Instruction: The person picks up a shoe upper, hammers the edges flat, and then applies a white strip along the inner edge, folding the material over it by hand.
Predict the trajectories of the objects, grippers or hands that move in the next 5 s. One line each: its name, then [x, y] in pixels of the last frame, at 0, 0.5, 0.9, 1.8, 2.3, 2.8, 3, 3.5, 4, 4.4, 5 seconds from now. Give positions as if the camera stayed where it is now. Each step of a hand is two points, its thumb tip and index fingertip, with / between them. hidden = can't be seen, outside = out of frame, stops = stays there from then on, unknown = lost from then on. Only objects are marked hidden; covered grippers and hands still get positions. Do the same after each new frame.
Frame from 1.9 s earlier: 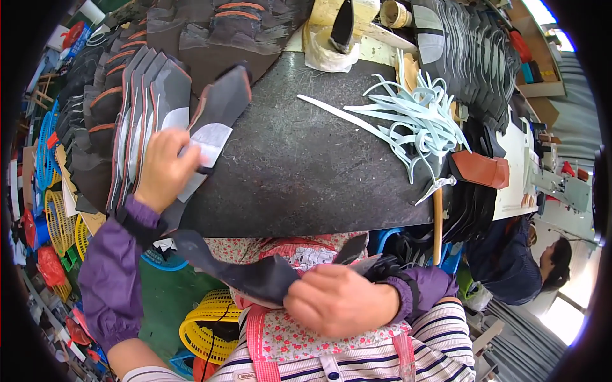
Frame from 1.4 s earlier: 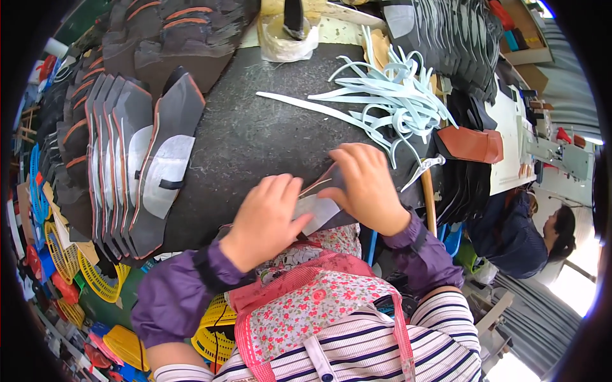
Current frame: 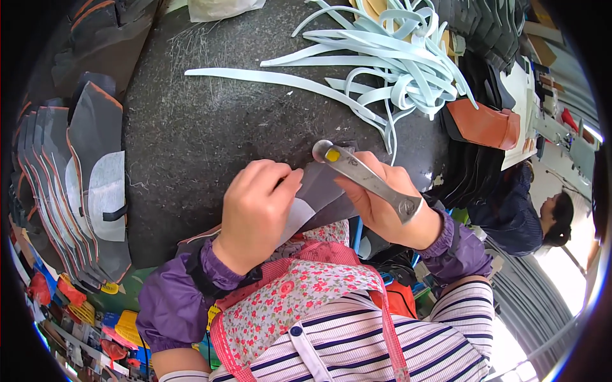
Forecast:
black-lined shoe upper with white patch: [287, 211] [283, 215] [275, 222] [257, 235] [251, 235] [247, 232] [249, 235] [249, 233] [262, 233] [276, 226] [229, 216]
metal hammer with wooden handle: [364, 178] [353, 203] [329, 224] [285, 241] [256, 270] [255, 264] [245, 271] [244, 269] [386, 222] [432, 160] [428, 164]
thin white strip: [292, 81] [292, 81] [292, 81] [292, 81] [292, 81] [292, 81] [292, 81] [292, 81] [292, 81] [292, 81] [266, 73]
left hand: [294, 189]/[300, 171] [281, 200]/[288, 185] [267, 213]/[271, 202] [235, 239]/[229, 230] [216, 246]/[210, 240] [205, 251]/[198, 244] [203, 251]/[192, 243] [203, 258]/[196, 251] [240, 255]/[222, 237] [268, 256]/[254, 210] [230, 250]/[222, 229]
right hand: [341, 192]/[341, 171] [337, 212]/[343, 189] [326, 229]/[328, 206] [286, 242]/[278, 228] [268, 262]/[258, 248] [258, 265]/[248, 250] [252, 267]/[243, 253] [244, 268]/[235, 254] [368, 207]/[373, 194] [433, 162]/[439, 154] [276, 70]/[280, 57]

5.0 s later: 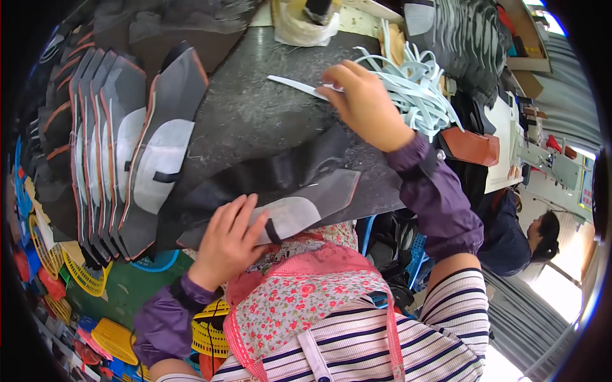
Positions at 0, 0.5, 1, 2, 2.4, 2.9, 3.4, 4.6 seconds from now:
black-lined shoe upper with white patch: [270, 205] [265, 206] [254, 201] [272, 202] [274, 199] [273, 202] [267, 209] [268, 227]
thin white strip: [320, 94] [285, 204] [251, 218] [276, 209] [272, 211] [274, 210] [270, 212] [228, 252]
left hand: [263, 240]/[264, 214] [234, 249]/[223, 232] [243, 249]/[227, 227] [289, 235]/[291, 203] [285, 234]/[295, 201] [285, 233]/[289, 205] [292, 250]/[274, 236] [333, 235]/[322, 210]
right hand: [329, 93]/[333, 84] [274, 202]/[273, 196] [244, 225]/[246, 219] [320, 193]/[330, 181] [326, 197]/[333, 187] [327, 188]/[331, 181] [325, 179]/[339, 172] [362, 228]/[354, 215]

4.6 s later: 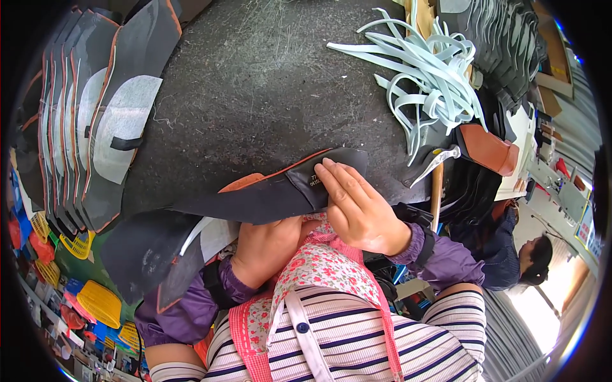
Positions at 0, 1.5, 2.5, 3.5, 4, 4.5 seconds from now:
black-lined shoe upper with white patch: [244, 205] [246, 209] [250, 206] [270, 186] hidden hidden
black-lined shoe upper with white patch: [121, 124] [121, 124] [121, 124] [121, 124] [131, 117] [206, 182]
left hand: [319, 224]/[309, 192] [168, 211]/[152, 191] [232, 237]/[223, 207] [282, 259]/[292, 259] [141, 92]/[123, 75] [153, 188]/[128, 175]
right hand: [353, 221]/[346, 206] [235, 245]/[233, 232] [261, 231]/[254, 204] [348, 213]/[338, 198] [506, 166]/[508, 174] [256, 203]/[250, 177]

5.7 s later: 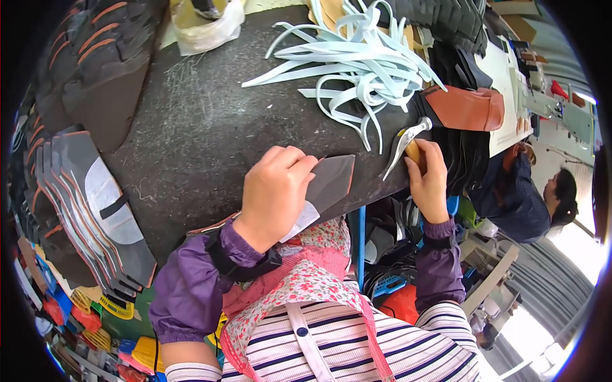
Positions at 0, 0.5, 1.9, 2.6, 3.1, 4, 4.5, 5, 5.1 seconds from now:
black-lined shoe upper with white patch: [292, 208] [301, 205] [271, 225] [248, 241] [233, 246] [206, 251] [218, 250] [255, 239] [240, 240]
metal hammer with wooden handle: [407, 145] [370, 182] [330, 218] [290, 244] [276, 251] [254, 260] [244, 267] [414, 159] [415, 153]
left hand: [310, 178]/[313, 160] [304, 186]/[310, 170] [258, 222]/[262, 207] [242, 239]/[238, 226] [223, 245]/[219, 235] [206, 247]/[197, 238] [214, 255]/[202, 244] [278, 241]/[265, 202] [264, 241]/[248, 191]
right hand: [408, 161]/[417, 141] [344, 183]/[346, 166] [322, 228]/[324, 204] [291, 239]/[287, 224] [275, 250]/[270, 237] [258, 257]/[251, 243] [252, 262]/[245, 248] [412, 161]/[419, 148] [415, 157]/[423, 145]

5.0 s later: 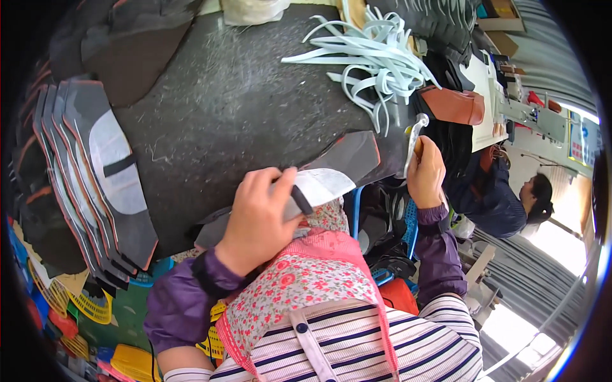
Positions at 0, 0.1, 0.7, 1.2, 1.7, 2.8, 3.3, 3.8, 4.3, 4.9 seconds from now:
black-lined shoe upper with white patch: [301, 191] [300, 182] [271, 159] [235, 143] [235, 143] [235, 143] [210, 176] [192, 173] [211, 167] [244, 150]
metal hammer with wooden handle: [415, 143] [414, 140] [403, 136] stops
thin white strip: hidden hidden hidden [414, 93] [465, 109] [478, 135] [231, 196] [233, 191] [241, 183] [255, 179]
tangled bunch of white strips: [381, 59] [381, 59] [381, 59] [377, 44] [387, 55] [390, 68] [378, 68] stops
left hand: [298, 212]/[290, 171] [290, 208]/[283, 154] [290, 213]/[277, 163] [397, 98]/[393, 48] [395, 73]/[392, 51] [354, 128]/[367, 94] [223, 226]/[205, 207] [227, 224]/[203, 200] [242, 229]/[212, 196] [275, 210]/[271, 172]
right hand: [410, 149]/[416, 137] [411, 147]/[418, 136] [377, 55]/[383, 50] [410, 75]/[405, 70] [466, 87]/[451, 83] [475, 128]/[460, 121] [232, 194]/[234, 190] [240, 192]/[241, 184] [276, 172]/[279, 160] [310, 155]/[316, 144]

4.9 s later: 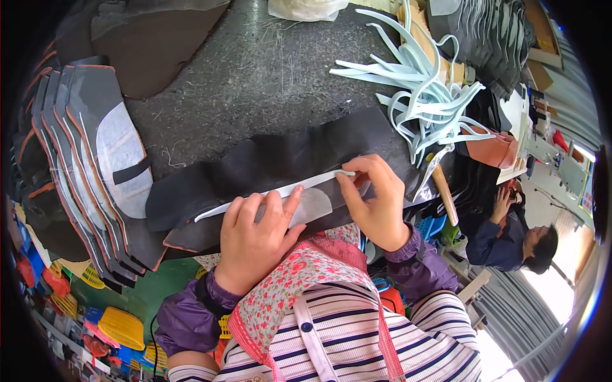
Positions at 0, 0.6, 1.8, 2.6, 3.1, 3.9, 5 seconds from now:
black-lined shoe upper with white patch: [277, 186] [278, 201] [289, 214] [258, 237] [226, 247] [222, 255] [263, 237]
thin white strip: [277, 193] [267, 197] [244, 221] [225, 232] hidden hidden hidden
left hand: [292, 224]/[296, 189] [290, 239]/[279, 219] [329, 229]/[320, 202] [262, 261]/[253, 240] [205, 240]/[186, 234] [202, 251]/[186, 231] [279, 244]/[277, 230]
right hand: [339, 177]/[348, 169] [337, 165]/[346, 163] [364, 217]/[363, 205] [341, 230]/[325, 216] [289, 253]/[281, 237] [250, 263]/[247, 253] [313, 244]/[290, 220]

